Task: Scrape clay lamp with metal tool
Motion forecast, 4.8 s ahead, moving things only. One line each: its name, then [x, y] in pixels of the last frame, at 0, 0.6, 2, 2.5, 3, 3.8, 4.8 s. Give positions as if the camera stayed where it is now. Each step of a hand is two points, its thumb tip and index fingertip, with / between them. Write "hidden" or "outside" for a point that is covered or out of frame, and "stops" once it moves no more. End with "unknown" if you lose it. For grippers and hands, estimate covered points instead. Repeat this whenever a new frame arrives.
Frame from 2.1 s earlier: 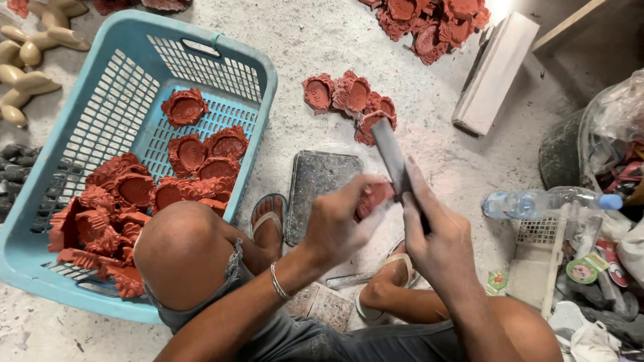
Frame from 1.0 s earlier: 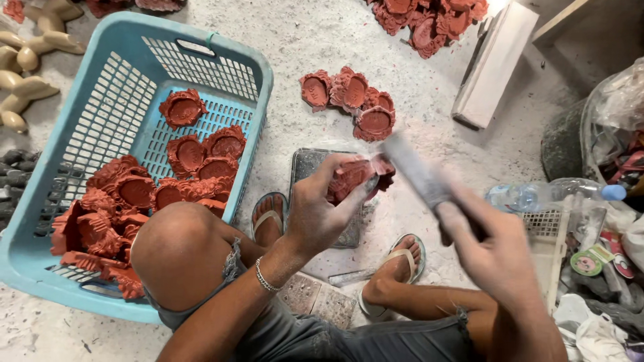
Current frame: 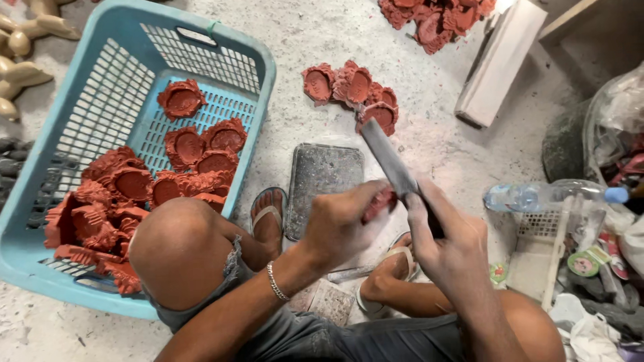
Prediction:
red ornate clay lamp: [376, 205] [346, 172] [383, 160] [383, 188] [386, 200] [380, 199] [368, 175]
flat grey metal file: [397, 171] [482, 174] [450, 156] [440, 175] [429, 169] [427, 182] [468, 182]
left hand: [385, 203]/[384, 184] [352, 177]/[345, 149] [393, 188]/[373, 158] [375, 212]/[363, 188] [386, 217]/[368, 207] [374, 212]/[367, 198] [363, 200]/[354, 170]
right hand: [414, 207]/[412, 181] [484, 201]/[478, 173] [446, 180]/[443, 157] [440, 201]/[465, 175] [435, 193]/[444, 170] [431, 204]/[451, 172] [468, 207]/[480, 172]

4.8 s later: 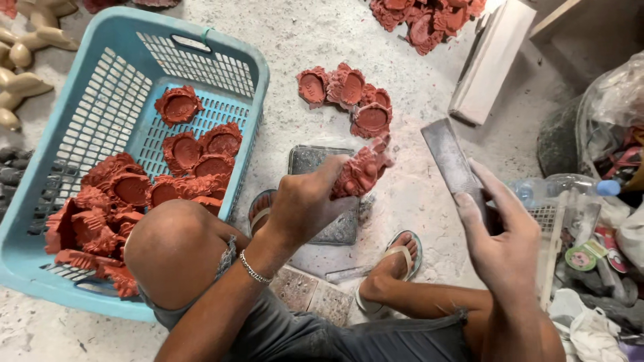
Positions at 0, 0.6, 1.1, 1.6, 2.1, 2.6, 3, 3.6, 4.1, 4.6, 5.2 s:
red ornate clay lamp: [360, 171] [365, 189] [378, 205] [379, 204] [392, 195] [363, 187] [364, 193] [371, 197] [361, 189] [364, 189] [355, 178]
flat grey metal file: [457, 174] [421, 178] [410, 172] [462, 174] [470, 163] [416, 179] [417, 176] [412, 176] [414, 191] [405, 179] [434, 177]
left hand: [356, 196]/[346, 166] [358, 208]/[348, 194] [369, 209]/[355, 210] [368, 224]/[357, 193] [400, 212]/[382, 174] [362, 204]/[365, 186] [367, 193]/[375, 190] [361, 199]/[360, 199] [361, 187]/[360, 185] [368, 192]/[358, 198] [343, 182]/[340, 181]
right hand: [457, 199]/[468, 164] [429, 200]/[435, 174] [419, 194]/[420, 168] [459, 195]/[464, 167] [463, 184]/[468, 164] [426, 201]/[451, 171] [416, 192]/[424, 164] [417, 202]/[422, 168] [424, 211]/[427, 181] [420, 203]/[414, 173] [440, 204]/[448, 170]

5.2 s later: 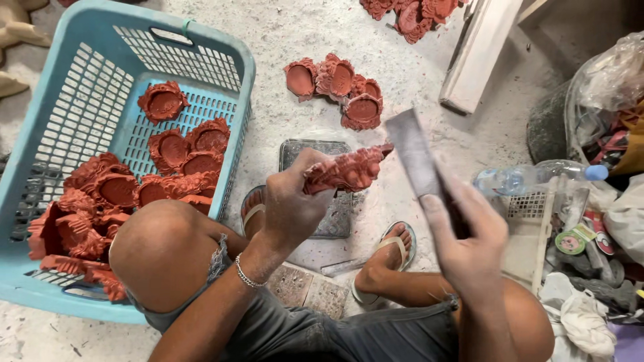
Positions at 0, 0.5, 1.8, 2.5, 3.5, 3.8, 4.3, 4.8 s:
red ornate clay lamp: [345, 171] [354, 189] [337, 173] [336, 170] [359, 198] [361, 201] [347, 178] [353, 195]
flat grey metal file: [425, 168] [399, 177] [394, 187] [383, 193] [381, 174] [382, 177] [377, 189] [371, 183]
left hand: [333, 175]/[329, 175] [343, 192]/[349, 190] [330, 174]/[333, 172] [324, 173]/[332, 170] [347, 196]/[352, 188] [351, 194]/[354, 192] [332, 176]/[335, 179] [348, 194]/[347, 187]
right hand: [431, 195]/[438, 160] [407, 202]/[409, 167] [403, 215]/[400, 182] [394, 221]/[388, 183] [384, 202]/[390, 163] [387, 204]/[390, 166] [388, 214]/[375, 179] [377, 207]/[374, 175]

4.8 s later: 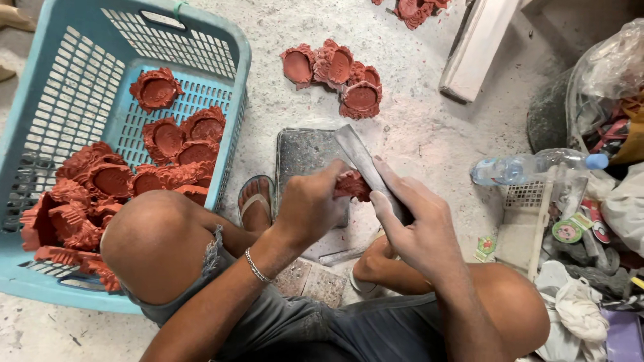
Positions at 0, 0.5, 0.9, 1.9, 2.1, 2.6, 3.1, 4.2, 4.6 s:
red ornate clay lamp: [351, 185] [334, 167] [344, 174] [355, 190] [344, 176] [343, 169] [361, 189] [332, 162] [357, 181]
flat grey metal file: [370, 172] [365, 171] [379, 180] [372, 168] [371, 171] [389, 177] [385, 166] [373, 173] [396, 159]
left hand: [347, 183]/[345, 176] [335, 174]/[333, 167] [341, 180]/[338, 169] [353, 196]/[354, 183] [345, 184]/[344, 176] [335, 169]/[336, 166] [345, 187]/[350, 183] [323, 163]/[330, 166] [349, 181]/[346, 174]
right hand: [376, 197]/[373, 164] [373, 197]/[372, 168] [379, 205]/[379, 169] [376, 194]/[378, 164] [375, 198]/[375, 167] [391, 205]/[395, 166] [387, 191]/[388, 155] [382, 199]/[380, 162] [398, 179]/[399, 150]

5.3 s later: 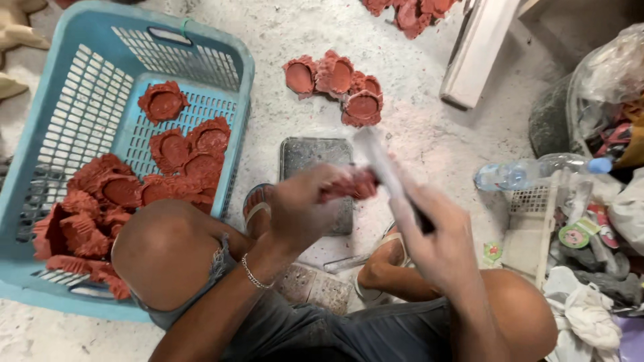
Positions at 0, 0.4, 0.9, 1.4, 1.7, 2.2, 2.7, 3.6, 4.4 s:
red ornate clay lamp: [350, 185] [358, 184] [352, 185] [349, 181] [363, 211] [360, 210] [378, 192] [360, 190] [357, 198]
flat grey metal file: [388, 177] [415, 174] [396, 178] [418, 174] [396, 180] [396, 181] [433, 165] [388, 180] [389, 182]
left hand: [350, 188]/[358, 181] [341, 195]/[343, 178] [352, 189]/[349, 188] [342, 182]/[337, 173] [358, 212]/[359, 193] [355, 216]/[360, 185] [393, 219]/[387, 175] [349, 205]/[361, 179] [355, 201]/[362, 184]
right hand: [398, 200]/[397, 163] [423, 198]/[419, 166] [408, 196]/[394, 176] [426, 200]/[417, 167] [385, 206]/[401, 164] [381, 211]/[397, 164] [426, 190]/[435, 157] [386, 200]/[387, 171] [382, 203]/[381, 173]

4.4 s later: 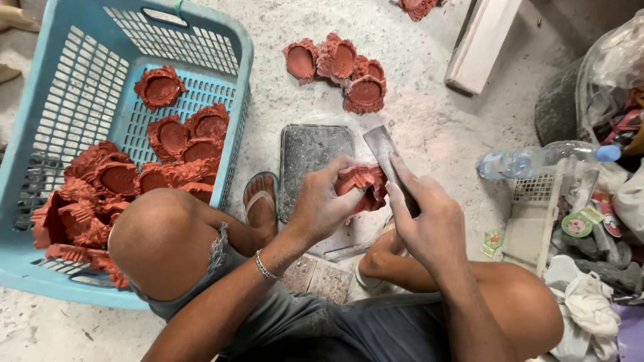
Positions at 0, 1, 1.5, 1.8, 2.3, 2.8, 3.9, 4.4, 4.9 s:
red ornate clay lamp: [360, 188] [353, 177] [351, 173] [346, 174] [337, 173] [346, 182] [351, 186] stops
flat grey metal file: [392, 172] [395, 172] [391, 169] [383, 176] [375, 179] [395, 162] stops
left hand: [358, 192]/[365, 175] [349, 182]/[354, 162] [347, 176]/[349, 160] [349, 175]/[346, 160] [346, 172]/[343, 155] [344, 168]/[339, 150] [345, 173]/[340, 157] [347, 173]/[340, 159] [346, 176]/[348, 140]
right hand: [385, 193]/[384, 163] [392, 192]/[390, 163] [389, 190]/[386, 161] [385, 189]/[383, 156] [378, 190]/[375, 161] [360, 206]/[385, 149] stops

